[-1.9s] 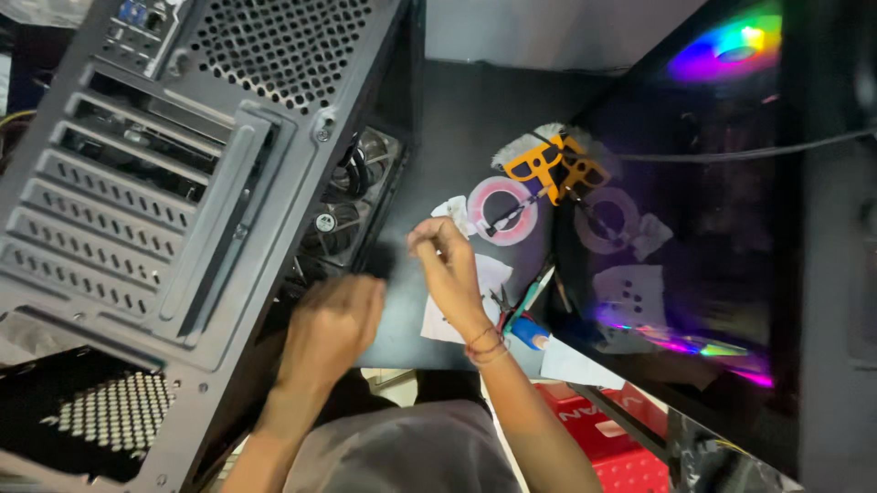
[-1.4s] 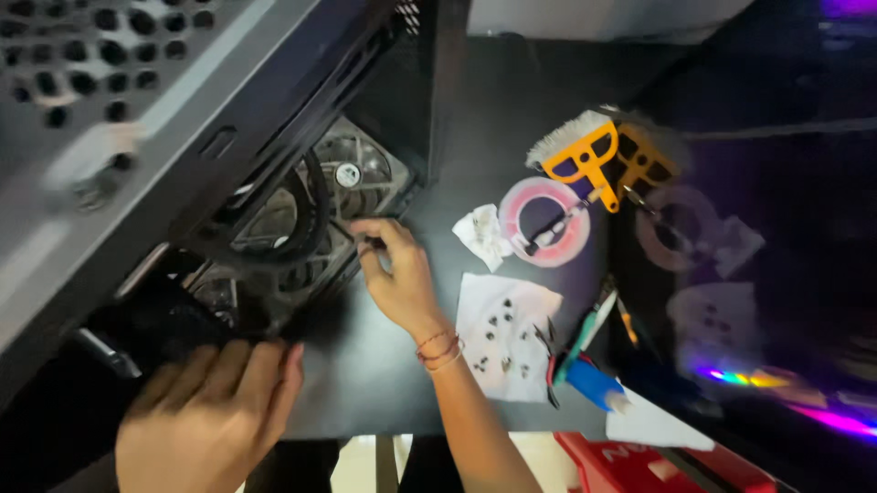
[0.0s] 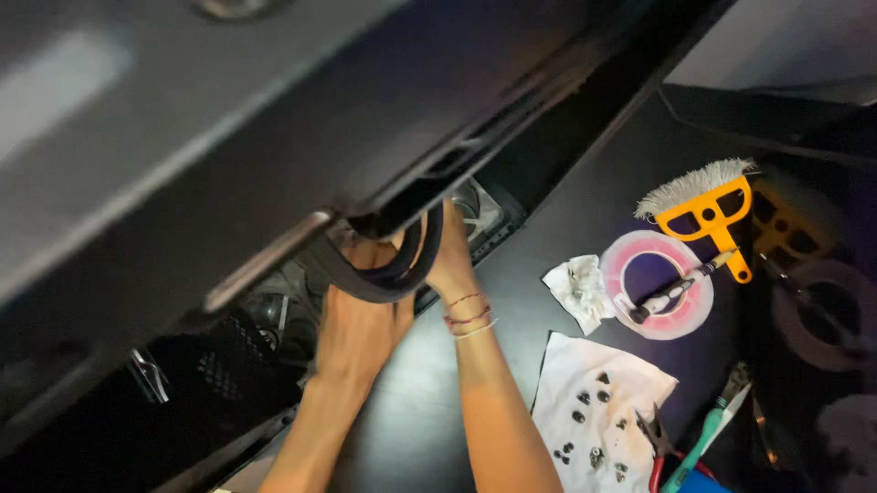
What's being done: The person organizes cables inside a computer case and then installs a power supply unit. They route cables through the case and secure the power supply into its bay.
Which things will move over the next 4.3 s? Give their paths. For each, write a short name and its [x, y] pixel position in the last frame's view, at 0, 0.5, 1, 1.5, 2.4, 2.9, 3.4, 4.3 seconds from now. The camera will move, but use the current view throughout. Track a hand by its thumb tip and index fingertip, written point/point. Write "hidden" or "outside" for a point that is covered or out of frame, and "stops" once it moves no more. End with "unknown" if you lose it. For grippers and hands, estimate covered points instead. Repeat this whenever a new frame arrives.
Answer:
left hand: [412, 274]/[404, 260] [407, 275]/[408, 279] [439, 312]/[439, 308] [428, 294]/[412, 290] [340, 277]/[331, 241] [350, 274]/[351, 252] [344, 274]/[344, 251] [368, 249]/[360, 215]
right hand: [392, 228]/[395, 218] [382, 247]/[417, 183] [390, 224]/[390, 213] [389, 201]/[396, 178] [360, 204]/[358, 198] [372, 209]/[367, 200] [368, 210]/[365, 203] [371, 204]/[379, 203]

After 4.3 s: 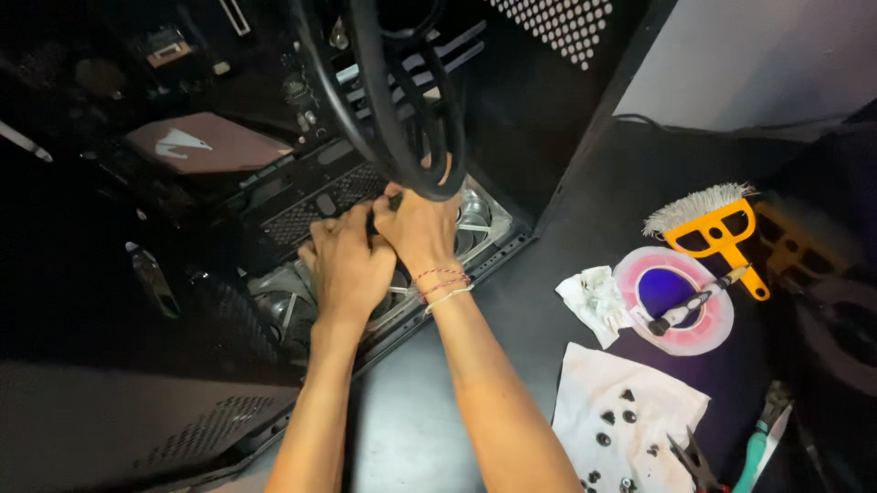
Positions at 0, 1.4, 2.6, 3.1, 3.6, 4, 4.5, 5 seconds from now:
thin black fan cable: [384, 205] [377, 218] [419, 194] [435, 195] [433, 190] [388, 196] [423, 201] [430, 199]
left hand: [380, 248]/[375, 219] [354, 247]/[348, 257] [439, 275]/[419, 290] [339, 253]/[357, 257] [334, 256]/[322, 239] [377, 246]/[369, 204] [399, 289]/[354, 244] [384, 267]/[307, 253]
right hand: [388, 199]/[395, 198] [391, 218]/[408, 192] [414, 193]/[414, 185] [460, 164]/[433, 167] [452, 181]/[425, 171] [385, 221]/[377, 195] [407, 168]/[402, 189] [404, 166]/[399, 183]

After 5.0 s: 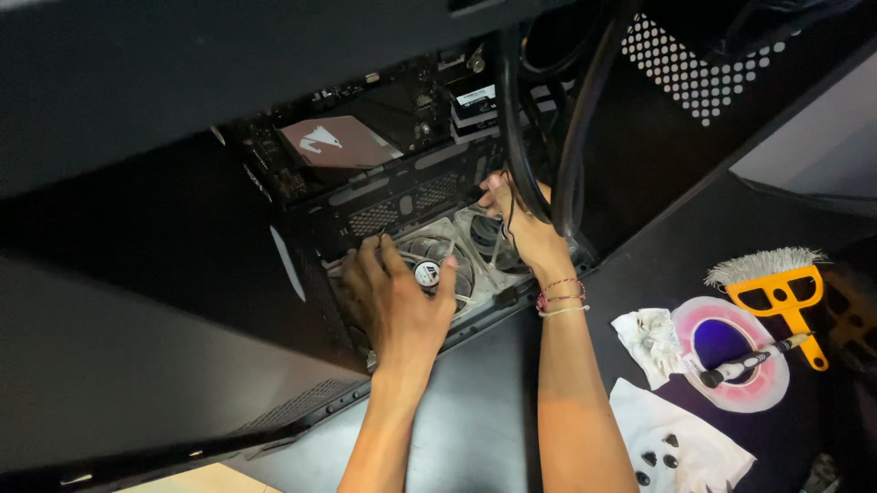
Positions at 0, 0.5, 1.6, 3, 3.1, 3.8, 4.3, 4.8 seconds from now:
thin black fan cable: [508, 216] [522, 233] [540, 254] [438, 221] [430, 228] [449, 217] [442, 220] [439, 218]
left hand: [454, 275]/[383, 249] [515, 308]/[500, 256] [544, 290]/[532, 271] [458, 223]/[444, 222] [449, 227]/[440, 227] [431, 233]/[431, 223] [438, 253]/[438, 228] [421, 232]/[400, 229]
right hand: [491, 181]/[480, 195] [496, 183]/[488, 186] [505, 205]/[493, 198] [473, 247]/[480, 239] [470, 227]/[483, 235] [470, 228]/[473, 225] [449, 227]/[449, 215] [456, 220]/[462, 205]

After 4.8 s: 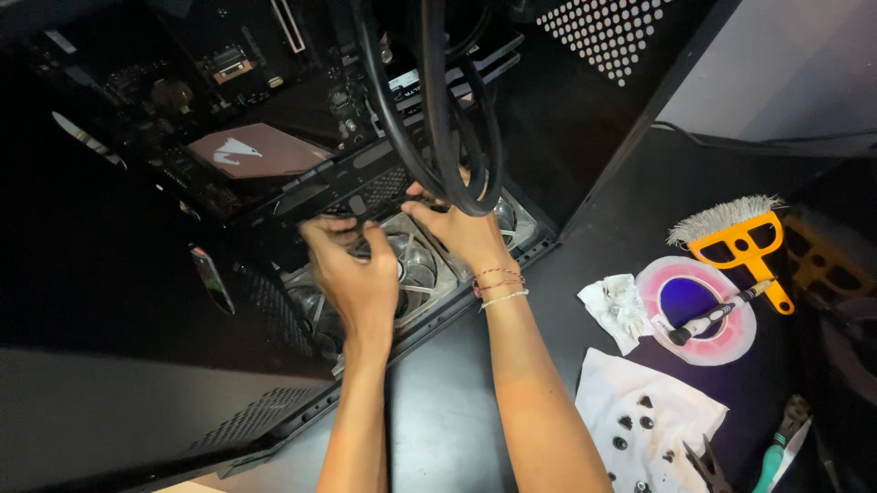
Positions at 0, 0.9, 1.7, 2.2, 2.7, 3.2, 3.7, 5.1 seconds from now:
left hand: [373, 231]/[350, 231] [388, 245]/[355, 228] [399, 248]/[388, 214] [384, 241]/[378, 231] [384, 239]/[378, 257] [401, 255]/[387, 243] [400, 239]/[399, 237] [395, 243]/[398, 213]
right hand: [408, 214]/[412, 199] [403, 222]/[409, 208] [410, 216]/[421, 211] [396, 207]/[406, 203] [404, 204]/[412, 203] [403, 226]/[407, 216] [400, 224]/[396, 226] [418, 211]/[438, 230]

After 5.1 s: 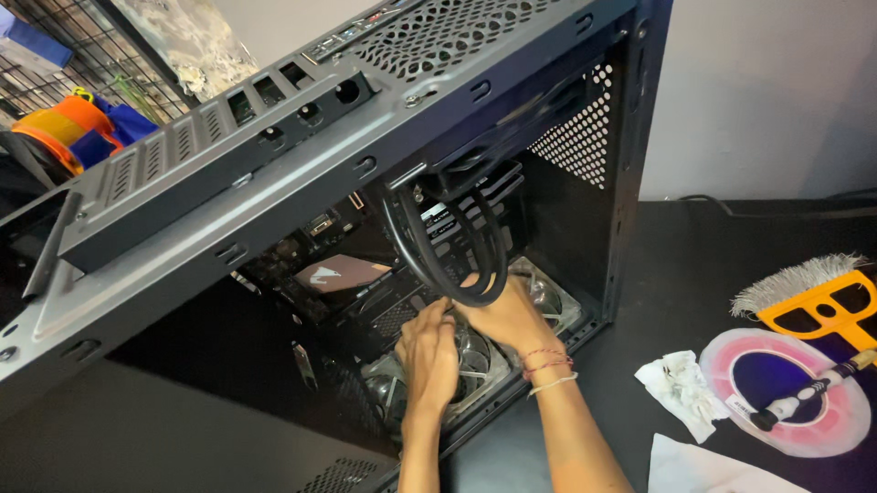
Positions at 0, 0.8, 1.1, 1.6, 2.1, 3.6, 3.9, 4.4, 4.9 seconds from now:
thin black fan cable: [452, 310] [447, 312] [448, 312] [450, 311] [447, 314] [448, 325] [444, 326] [444, 314] [452, 314]
left hand: [446, 332]/[451, 306] [459, 330]/[446, 321] [464, 313]/[451, 324] [453, 339]/[462, 332] [454, 338]/[460, 332] [450, 340]/[449, 328] [445, 340]/[457, 319] [449, 335]/[446, 306] [455, 326]/[455, 314]
right hand: [463, 303]/[481, 318] [452, 304]/[457, 306] [463, 310]/[458, 303] [463, 312]/[458, 316] [457, 316]/[455, 309] [452, 343]/[450, 343] [441, 346]/[452, 341] [445, 324]/[449, 324] [464, 312]/[457, 313]

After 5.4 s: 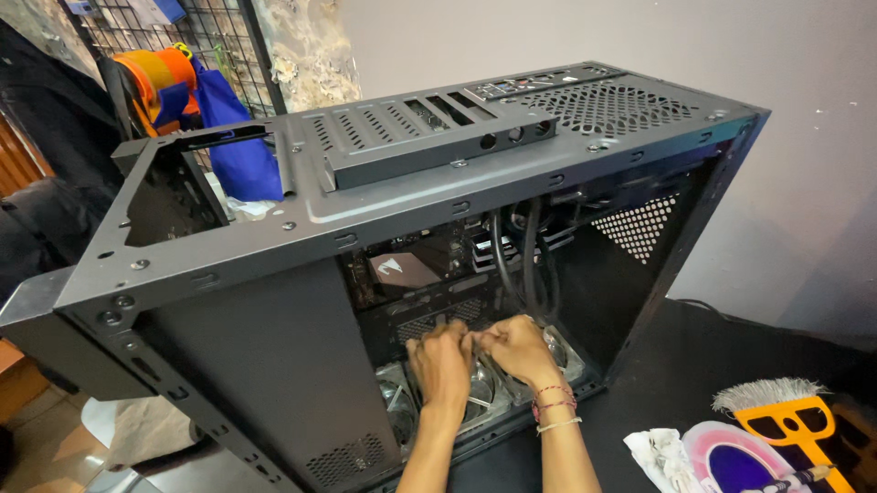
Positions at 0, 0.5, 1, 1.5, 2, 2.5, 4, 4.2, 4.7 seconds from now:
thin black fan cable: [473, 337] [480, 337] [483, 337] [481, 335] [474, 338] [484, 330] [474, 336] [478, 340] [467, 390]
left hand: [468, 346]/[468, 349] [471, 355]/[481, 359] [487, 361]/[485, 349] [485, 349]/[485, 345] [473, 347]/[468, 341] [475, 357]/[473, 347] [467, 352]/[469, 355] [459, 349]/[466, 359] [462, 426]/[476, 446]
right hand: [483, 345]/[477, 352] [487, 330]/[483, 337] [482, 328]/[494, 337] [478, 328]/[494, 334] [480, 347]/[488, 351] [504, 334]/[492, 320] [484, 340]/[481, 339] [495, 346]/[489, 349] [475, 392]/[465, 400]

